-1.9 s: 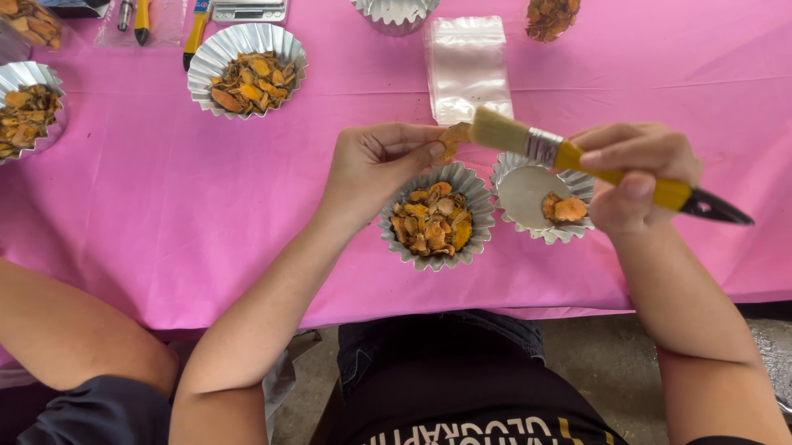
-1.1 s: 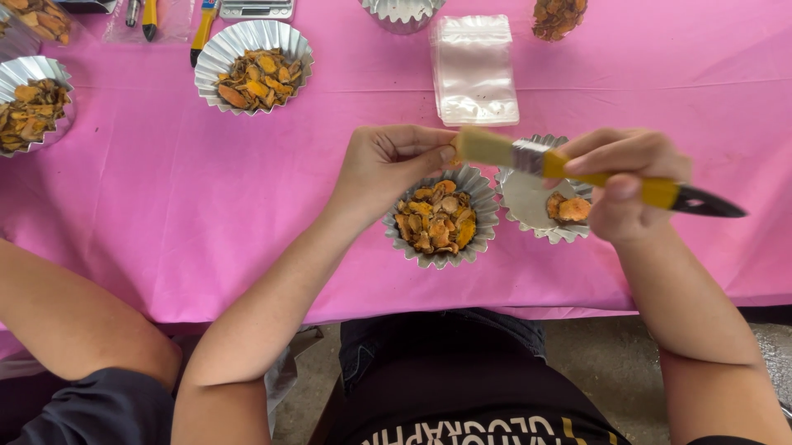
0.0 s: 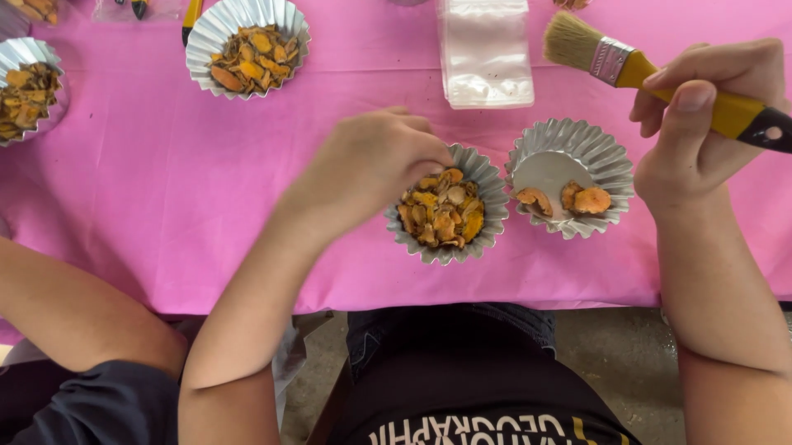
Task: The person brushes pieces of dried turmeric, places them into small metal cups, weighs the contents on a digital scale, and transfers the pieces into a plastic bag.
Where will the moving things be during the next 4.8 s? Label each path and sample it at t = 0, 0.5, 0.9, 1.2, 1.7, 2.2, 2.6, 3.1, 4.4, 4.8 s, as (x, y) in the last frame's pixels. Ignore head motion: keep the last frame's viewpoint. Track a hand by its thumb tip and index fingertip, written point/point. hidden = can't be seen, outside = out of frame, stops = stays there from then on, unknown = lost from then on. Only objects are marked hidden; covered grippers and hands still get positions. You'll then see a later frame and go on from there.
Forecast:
yellow-handled paintbrush: (678, 89) (647, 98) (649, 97) (629, 110) (541, 165) (560, 179) (547, 172) (571, 189) (505, 103) (565, 175)
oval yellow-orange turmeric slice: hidden hidden hidden (452, 191) (437, 151) (438, 150) (440, 149) (450, 156) (470, 149) (456, 139)
left hand: (445, 166)/(453, 165) (440, 194)/(445, 189) (459, 230)/(465, 216) (455, 183)/(457, 177) (427, 138)/(429, 139) (438, 144)/(439, 141) (434, 140)/(435, 140) (438, 145)/(439, 142) (464, 164)/(470, 149) (442, 135)/(449, 128)
right hand: (699, 82)/(675, 74) (676, 103)/(639, 99) (687, 103)/(645, 98) (660, 128)/(640, 89) (527, 179)/(524, 165) (575, 208)/(542, 179) (553, 178)/(533, 166) (593, 222)/(550, 189) (488, 151)/(492, 150) (582, 202)/(536, 166)

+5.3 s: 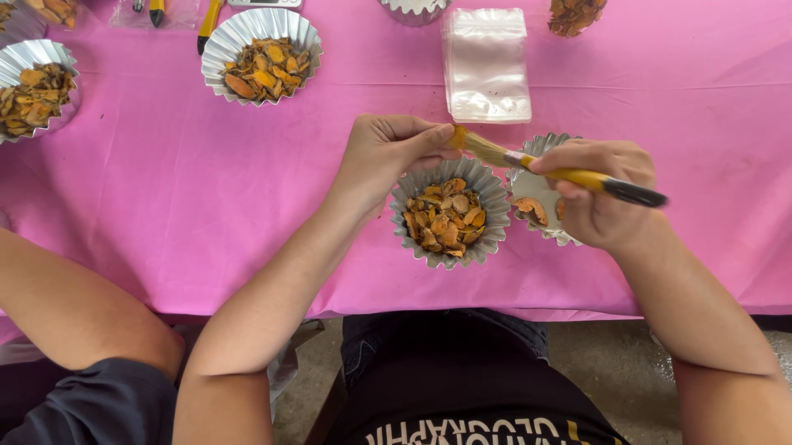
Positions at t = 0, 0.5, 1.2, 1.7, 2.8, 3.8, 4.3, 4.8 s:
yellow-handled paintbrush: (559, 171) (536, 194) (534, 197) (571, 226) (652, 177) (648, 171) (656, 156) (666, 197)
oval yellow-orange turmeric slice: (457, 137) (456, 143) (454, 152) (466, 150) hidden hidden (511, 188) (494, 143)
left hand: (449, 131)/(456, 132) (459, 142)/(461, 141) (456, 144)/(459, 146) (460, 146)/(463, 150) (491, 181)/(490, 176) (489, 183)/(498, 193) (498, 181)/(502, 188) (477, 147)/(476, 139)
right hand: (570, 183)/(547, 164) (543, 219)/(511, 188) (542, 215)/(519, 194) (572, 250)/(542, 215) (692, 194)/(643, 166) (678, 192)/(619, 168) (716, 169)/(651, 150) (683, 237)/(659, 192)

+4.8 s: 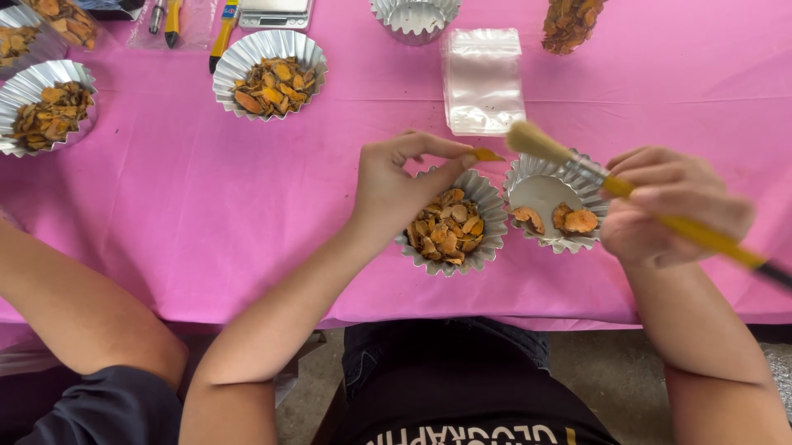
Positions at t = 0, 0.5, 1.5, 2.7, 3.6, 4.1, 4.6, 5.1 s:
yellow-handled paintbrush: (650, 205) (564, 236) (534, 250) (565, 189) (649, 123) (652, 119) (619, 144) (554, 200)
oval yellow-orange turmeric slice: (488, 156) (483, 162) (475, 154) (471, 148) (505, 170) (527, 210) stops
left hand: (472, 159)/(471, 152) (463, 158)/(462, 163) (457, 150)/(451, 157) (464, 155)/(466, 147) (491, 173)/(500, 166) (441, 190)/(431, 212) (445, 202)/(455, 202) (453, 186)/(459, 179)
right hand: (666, 243)/(643, 200) (555, 254)/(530, 225) (525, 251)/(522, 242) (584, 195)/(554, 176) (659, 120)/(613, 107) (664, 116)/(619, 110) (626, 150)/(596, 135) (558, 219)/(537, 185)

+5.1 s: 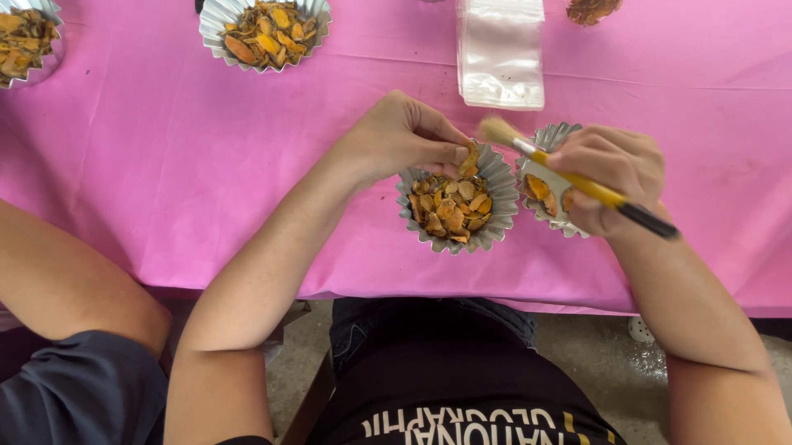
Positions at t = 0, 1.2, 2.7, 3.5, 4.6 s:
yellow-handled paintbrush: (575, 178) (586, 189) (576, 186) (572, 184) (554, 132)
small yellow turmeric slice: (469, 161) (469, 134) (478, 135) (480, 132) (492, 131)
left hand: (466, 156)/(472, 149) (469, 124)/(472, 124) (468, 125)/(472, 125) (474, 127)/(477, 123) (483, 129)/(482, 129)
right hand: (580, 199)/(558, 161) (586, 202)/(570, 174) (587, 206)/(562, 176) (573, 184)/(559, 172) (552, 160)/(548, 172)

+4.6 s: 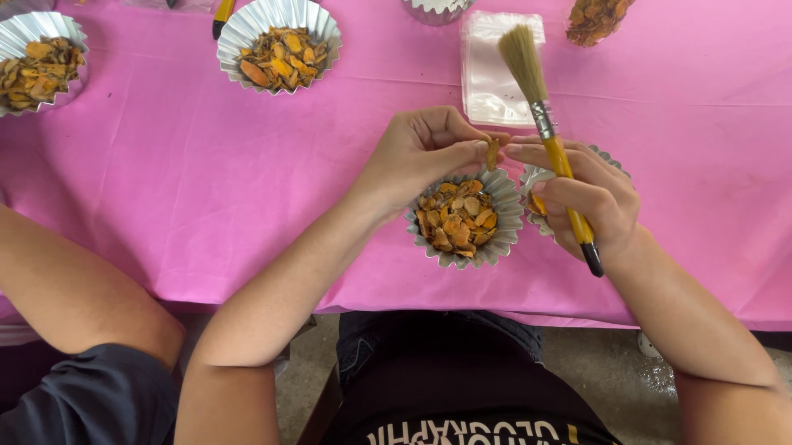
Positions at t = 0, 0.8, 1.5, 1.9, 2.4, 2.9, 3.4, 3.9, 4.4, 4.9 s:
yellow-handled paintbrush: (553, 151) (554, 182) (573, 162) (596, 181) (573, 207) (610, 174) (579, 203) (602, 180) (583, 218) (602, 180)
small yellow turmeric slice: (494, 150) (483, 133) (482, 144) (483, 173) (480, 177) (486, 176) stops
left hand: (486, 148)/(484, 148) (469, 151)/(479, 92) (471, 161)/(478, 95) (467, 185)/(489, 145) (464, 186)/(489, 149) (470, 187)/(491, 143) (472, 187)/(493, 145) stops
right hand: (552, 177)/(548, 189) (570, 169)/(529, 172) (567, 176)/(545, 148) (592, 186)/(564, 173) (574, 221)/(542, 199) (604, 185)/(587, 164) (576, 213)/(545, 193) (600, 194)/(577, 165) (589, 236)/(550, 207) (598, 190)/(576, 169)

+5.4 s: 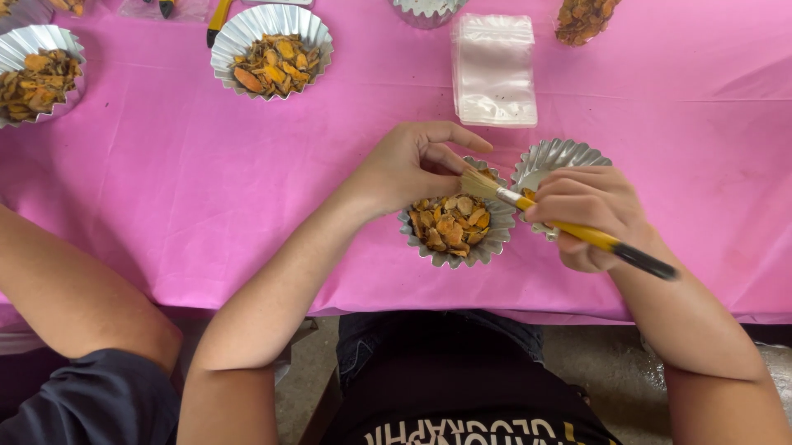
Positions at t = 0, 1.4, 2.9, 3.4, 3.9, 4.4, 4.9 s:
yellow-handled paintbrush: (566, 222) (574, 219) (585, 218) (555, 194) (603, 213) (574, 200) (696, 144)
small yellow turmeric slice: hidden (469, 187) (469, 159) (466, 152) (474, 167) (476, 160) (548, 179)
left hand: (463, 189)/(490, 153) (463, 187)/(485, 146) (467, 162)/(471, 153) (463, 150)/(469, 140) (469, 161)/(472, 156) (472, 157)/(477, 148) (541, 176)/(548, 176)
right hand: (569, 245)/(537, 212) (576, 257)/(533, 211) (588, 237)/(554, 205) (564, 221)/(536, 187) (605, 231)/(576, 201) (578, 213)/(551, 190) (757, 162)/(702, 129)

